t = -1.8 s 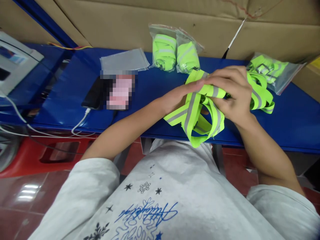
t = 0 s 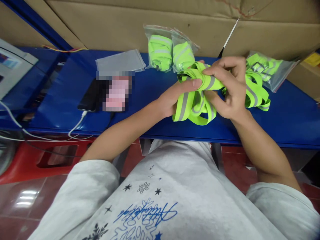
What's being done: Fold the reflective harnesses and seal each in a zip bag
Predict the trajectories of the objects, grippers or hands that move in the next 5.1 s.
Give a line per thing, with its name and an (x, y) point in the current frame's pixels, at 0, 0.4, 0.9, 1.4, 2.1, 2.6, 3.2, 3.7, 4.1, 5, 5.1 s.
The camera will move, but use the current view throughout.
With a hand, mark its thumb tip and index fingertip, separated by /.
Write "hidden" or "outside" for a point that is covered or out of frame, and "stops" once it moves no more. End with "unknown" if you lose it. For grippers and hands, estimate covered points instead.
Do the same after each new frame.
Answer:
neon yellow reflective harness: (199, 92) (201, 97) (205, 89) (194, 82) (201, 76) (215, 68) (214, 73) (213, 82) (210, 85) (206, 79) (202, 80)
left hand: (202, 79)/(209, 71) (204, 108)/(207, 73) (202, 88)/(207, 89) (187, 52)/(204, 65) (212, 96)/(210, 91) (200, 94)/(204, 60) (203, 86)/(203, 71) (199, 91)/(196, 84) (192, 108)/(192, 99) (211, 107)/(216, 95) (213, 100)/(216, 91)
right hand: (206, 91)/(201, 73) (205, 104)/(202, 69) (195, 97)/(205, 62) (196, 98)/(193, 69) (209, 76)/(217, 54) (229, 66)/(227, 52) (229, 65)/(230, 52) (226, 67)/(219, 67) (221, 73)/(216, 74) (214, 79)/(219, 57) (210, 81)/(216, 59)

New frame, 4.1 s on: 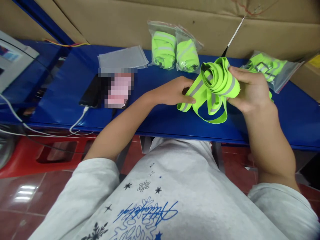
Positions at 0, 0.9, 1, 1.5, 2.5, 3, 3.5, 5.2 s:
neon yellow reflective harness: (214, 83) (211, 77) (207, 78) (203, 79) (207, 86) (211, 83) (209, 88) (213, 83)
clear plastic zip bag: (123, 58) (123, 58) (123, 58) (123, 58) (123, 58) (135, 58) (137, 46) (172, 103)
left hand: (195, 106)/(195, 97) (216, 105)/(220, 94) (218, 98)/(220, 90) (208, 102)/(205, 98) (210, 104)/(218, 66) (153, 66)/(147, 41) (151, 64)/(137, 16) (214, 110)/(213, 59)
right hand: (226, 71)/(220, 73) (220, 77)/(225, 55) (215, 79)/(222, 57) (211, 84)/(214, 62) (209, 84)/(201, 78) (211, 72)/(210, 74) (211, 75)/(206, 76) (204, 80)/(216, 70)

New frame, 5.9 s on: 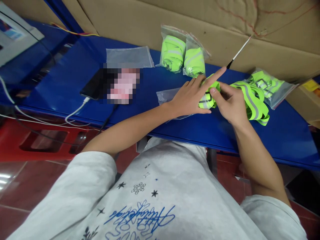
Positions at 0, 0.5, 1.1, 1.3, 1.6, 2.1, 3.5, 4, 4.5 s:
neon yellow reflective harness: (209, 97) (205, 102) (179, 103) (176, 99) (180, 112) (177, 117) (186, 98) (188, 100) (189, 104)
clear plastic zip bag: (171, 101) (178, 98) (182, 100) (182, 97) (190, 108) (188, 115) (188, 90) (191, 92) (192, 97)
left hand: (209, 109)/(222, 69) (207, 115)/(226, 74) (209, 113)/(247, 101) (201, 120)/(239, 90) (197, 114)/(213, 84) (210, 121)/(239, 90) (195, 53)/(197, 66) (198, 55)/(200, 68) (204, 61)/(207, 71)
right hand: (211, 88)/(208, 87) (205, 99)/(204, 93) unknown

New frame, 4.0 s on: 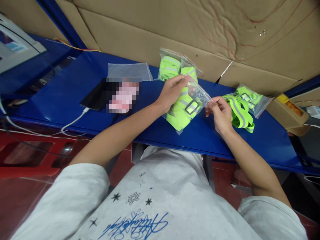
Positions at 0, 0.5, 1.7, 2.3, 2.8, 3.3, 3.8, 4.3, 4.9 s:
neon yellow reflective harness: (184, 111) (186, 115) (189, 124) (190, 127) (189, 129) (192, 129) (194, 123) (189, 103) (217, 75)
clear plastic zip bag: (187, 106) (189, 110) (194, 121) (194, 124) (194, 126) (196, 126) (197, 119) (193, 97) (219, 68)
left hand: (191, 75)/(193, 85) (197, 80)/(200, 87) (205, 97)/(208, 101) (206, 102)/(210, 100) (206, 106)/(211, 104) (210, 108)/(209, 111) (204, 102)/(194, 109) (189, 79)/(187, 87) (198, 89)/(197, 88)
right hand: (207, 100)/(209, 105) (205, 103)/(208, 106) (203, 108)/(207, 110) (202, 107)/(207, 111) (204, 105)/(205, 110) (208, 103)/(207, 107) (211, 99)/(212, 111) (210, 97)/(207, 102) (221, 89)/(227, 82)

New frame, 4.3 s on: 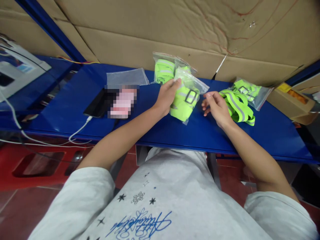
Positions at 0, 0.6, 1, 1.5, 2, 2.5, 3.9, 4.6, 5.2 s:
neon yellow reflective harness: (185, 102) (208, 71) (203, 77) stops
neon yellow reflective harness: (238, 107) (238, 107) (238, 107) (238, 107) (230, 101) (205, 103) (193, 105) hidden (195, 109)
clear plastic zip bag: (187, 96) (209, 64) (202, 74) stops
left hand: (182, 78)/(182, 86) (192, 87)/(191, 86) (194, 95)/(194, 99) (197, 105)/(197, 108) (198, 108)/(199, 111) (200, 113)/(200, 92) (189, 92)/(184, 91) (201, 107)/(200, 100) (202, 115)/(204, 91)
right hand: (205, 94)/(204, 99) (217, 85)/(223, 77) (231, 94)/(230, 88) (210, 109)/(211, 105) (227, 113)/(228, 98) (215, 99)/(217, 98) (209, 95)/(208, 104) (198, 110)/(203, 90) (204, 106)/(219, 81)

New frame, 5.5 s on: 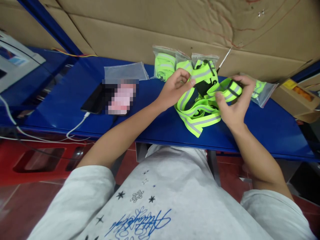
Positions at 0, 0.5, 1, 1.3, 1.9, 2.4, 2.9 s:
neon yellow reflective harness: (202, 103) (206, 114) (198, 119) (198, 120) (196, 121) stops
left hand: (193, 81)/(189, 82) (201, 110)/(204, 101) (198, 94)/(199, 91) (192, 102)/(199, 91) (190, 102)/(190, 94) (190, 101)/(189, 94) (190, 99)/(192, 90)
right hand: (219, 93)/(233, 76) (220, 86)/(228, 79) (200, 107)/(204, 84) (201, 105)/(201, 85) (194, 109)/(198, 88) (199, 107)/(200, 88) (203, 107)/(203, 87)

